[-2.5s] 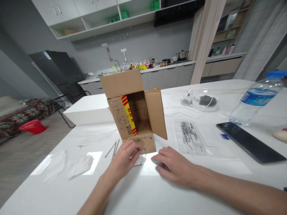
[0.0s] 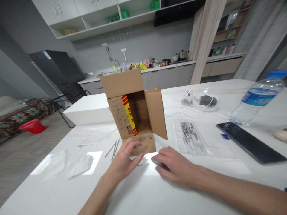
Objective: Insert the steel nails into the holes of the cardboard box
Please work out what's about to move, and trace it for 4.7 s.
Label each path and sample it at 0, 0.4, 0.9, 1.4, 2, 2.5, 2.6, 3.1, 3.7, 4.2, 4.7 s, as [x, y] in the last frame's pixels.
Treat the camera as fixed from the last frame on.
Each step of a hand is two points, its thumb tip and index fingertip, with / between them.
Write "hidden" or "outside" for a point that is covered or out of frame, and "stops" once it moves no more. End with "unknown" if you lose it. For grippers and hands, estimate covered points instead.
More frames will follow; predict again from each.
steel nail: [138, 147] [140, 147] [142, 144] [135, 143] [134, 142] [136, 141] [136, 141] [136, 141] [139, 140] [139, 140] hidden
left hand: [141, 152]/[142, 147] [142, 152]/[143, 142] [140, 150]/[144, 149] [135, 144]/[137, 142] [135, 144]/[137, 140] [136, 143]/[139, 139] [136, 143]/[139, 139] [136, 143]/[139, 139] [138, 142]/[140, 138] [137, 142]/[139, 142] [140, 146]/[142, 139]

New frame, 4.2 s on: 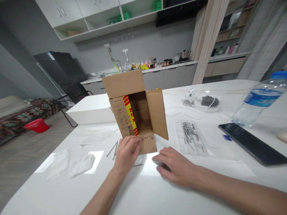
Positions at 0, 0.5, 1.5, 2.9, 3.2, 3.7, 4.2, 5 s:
steel nail: [138, 165] [138, 165] [137, 162] [137, 147] [139, 146] [143, 179] [143, 179] [143, 196]
left hand: [139, 142]/[140, 142] [141, 146]/[143, 139] [135, 163]/[139, 163] [139, 148]/[140, 149] [139, 148]/[142, 146] [141, 150]/[143, 152] [144, 157]/[142, 157] [148, 181]/[142, 179]

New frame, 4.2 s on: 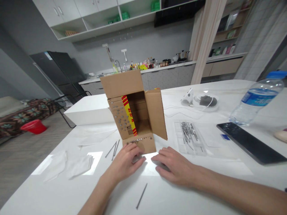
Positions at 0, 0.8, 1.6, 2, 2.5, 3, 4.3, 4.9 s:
steel nail: [142, 196] [142, 197] [133, 164] [136, 165] [140, 145] [139, 140] [141, 139] [144, 138]
left hand: [143, 157]/[141, 157] [147, 181]/[141, 180] [130, 169]/[138, 165] [131, 162]/[132, 167] [136, 147]/[138, 149] [138, 141]/[140, 140] [139, 139]/[142, 138] [142, 142]/[145, 142]

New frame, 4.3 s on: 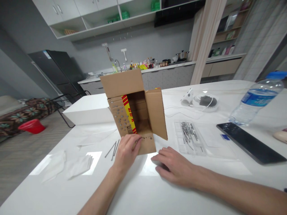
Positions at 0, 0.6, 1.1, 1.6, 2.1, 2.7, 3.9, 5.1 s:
left hand: [139, 140]/[142, 138] [142, 142]/[145, 142] [139, 144]/[142, 139] [130, 142]/[131, 143] [130, 142]/[132, 143] [129, 142]/[131, 143] [128, 143]/[129, 144] [127, 145]/[128, 146]

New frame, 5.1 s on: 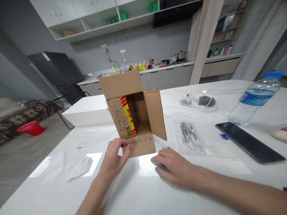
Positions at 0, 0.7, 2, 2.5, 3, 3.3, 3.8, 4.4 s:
steel nail: [127, 144] [141, 155] [147, 160] [144, 160] stops
left hand: [127, 146]/[127, 147] [134, 153]/[137, 153] [143, 159]/[139, 160] [135, 148]/[137, 146] [131, 146]/[134, 140] [132, 146]/[136, 143] stops

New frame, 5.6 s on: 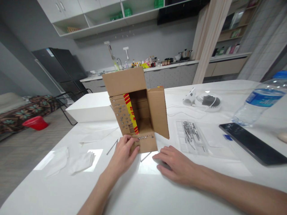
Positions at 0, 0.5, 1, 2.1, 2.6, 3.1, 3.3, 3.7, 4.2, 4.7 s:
steel nail: hidden hidden hidden hidden hidden hidden hidden [134, 139] [138, 140] [146, 152]
left hand: [137, 147]/[139, 143] [137, 147]/[139, 144] [136, 148]/[138, 143] [135, 149]/[138, 145] [135, 146]/[137, 143] [132, 142]/[136, 140] [132, 142]/[135, 140] [131, 141]/[133, 140] [132, 144]/[136, 142] [140, 152]/[146, 151]

